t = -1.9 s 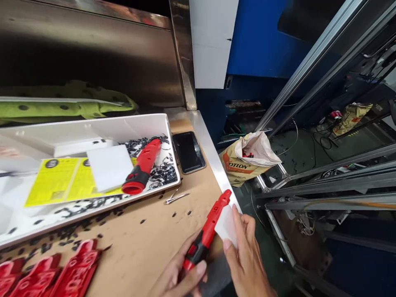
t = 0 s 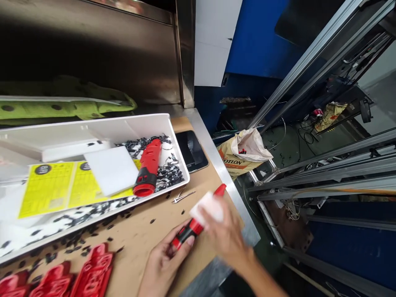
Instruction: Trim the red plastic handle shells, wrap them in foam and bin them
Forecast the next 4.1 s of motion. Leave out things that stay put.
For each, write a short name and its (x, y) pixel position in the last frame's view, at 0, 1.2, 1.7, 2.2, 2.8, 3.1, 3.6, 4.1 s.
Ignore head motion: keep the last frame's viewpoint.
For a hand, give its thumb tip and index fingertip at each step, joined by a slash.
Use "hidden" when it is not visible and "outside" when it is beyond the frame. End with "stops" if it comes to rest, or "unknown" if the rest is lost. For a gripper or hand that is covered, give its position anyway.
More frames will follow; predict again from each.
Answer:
white sponge pad: (207, 210) (215, 196) (230, 204) (227, 207) (232, 200) (231, 206) (232, 187) (225, 192)
red and black handle shell: (196, 223) (196, 225) (202, 221) (203, 225) (207, 225) (209, 224) (202, 217) (197, 217)
left hand: (192, 236)/(192, 220) (194, 240)/(191, 223) (198, 232)/(195, 219) (199, 241)/(197, 224) (196, 248)/(195, 227) (197, 247)/(200, 227) (196, 230)/(195, 217) (195, 223)/(197, 217)
right hand: (214, 217)/(204, 199) (214, 218)/(206, 199) (230, 212)/(222, 193) (222, 229)/(214, 207) (227, 218)/(222, 198) (231, 217)/(223, 200) (230, 210)/(223, 192) (227, 208)/(216, 193)

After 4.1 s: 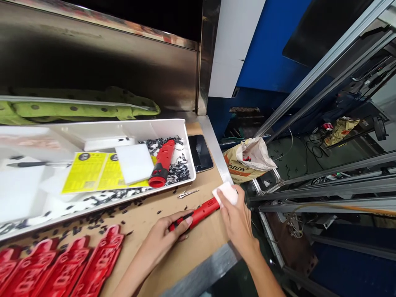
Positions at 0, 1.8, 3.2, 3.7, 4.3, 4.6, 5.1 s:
white sponge pad: (226, 195) (243, 239) (236, 205) (216, 233) (214, 232) (206, 249) (230, 223)
red and black handle shell: (198, 214) (189, 221) stops
red and black handle shell: (98, 265) (215, 246) (206, 230) (204, 237) (201, 240) (211, 231) (209, 239)
left hand: (196, 219)/(198, 215) (212, 257)/(213, 241) (193, 225)/(195, 246) (198, 237)/(206, 233) (196, 244)/(203, 233) (196, 239)/(201, 233) (201, 247)/(203, 233)
right hand: (226, 210)/(218, 194) (242, 240)/(243, 214) (225, 233)/(225, 211) (215, 246)/(219, 221) (218, 238)/(215, 216) (214, 245)/(216, 220) (228, 238)/(225, 215)

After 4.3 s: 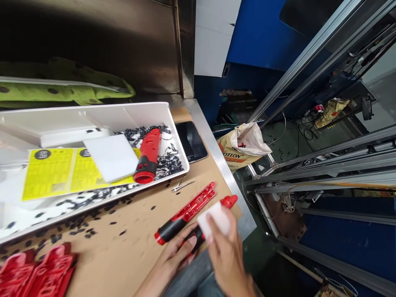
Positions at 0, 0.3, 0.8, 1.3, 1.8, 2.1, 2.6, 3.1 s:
white sponge pad: (213, 220) (207, 237) (230, 210) (239, 207) (240, 209) (240, 195) (240, 216) (241, 194)
red and black handle shell: (201, 229) (210, 220) (207, 228) (217, 225) (214, 220) (212, 220) (210, 224) (208, 220)
left hand: (197, 234)/(203, 221) (196, 229)/(200, 222) (202, 236)/(203, 221) (202, 247)/(206, 220) (201, 240)/(204, 218) (194, 234)/(197, 219) (195, 227)/(200, 218) (199, 222)/(201, 218)
right hand: (218, 225)/(213, 205) (215, 232)/(215, 208) (228, 223)/(224, 202) (232, 235)/(225, 212) (241, 220)/(236, 201) (241, 213)/(235, 195) (239, 219)/(231, 201) (239, 216)/(232, 199)

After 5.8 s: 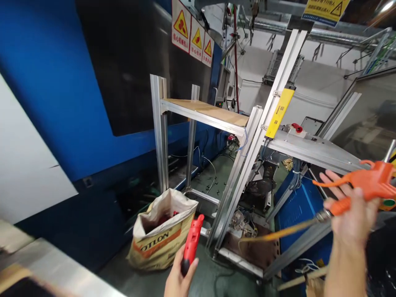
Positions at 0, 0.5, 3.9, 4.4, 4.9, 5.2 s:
red and black handle shell: (192, 244) (215, 224) hidden hidden hidden hidden
orange air blow gun: (366, 183) (275, 284) hidden hidden hidden hidden
left hand: (195, 255)/(189, 246) (211, 238)/(206, 225) unknown
right hand: (346, 187)/(346, 173) (284, 294)/(275, 269) unknown

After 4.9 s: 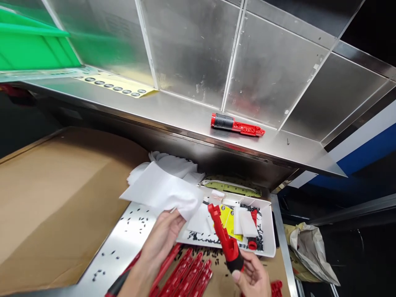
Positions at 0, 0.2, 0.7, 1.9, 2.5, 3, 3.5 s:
red and black handle shell: hidden (229, 242) (233, 257) outside outside outside hidden
white foam sleeve: (164, 191) (182, 207) (197, 223) outside outside outside hidden
left hand: (182, 207)/(183, 206) (189, 221)/(189, 212) (194, 226)/(194, 219) outside outside outside unknown

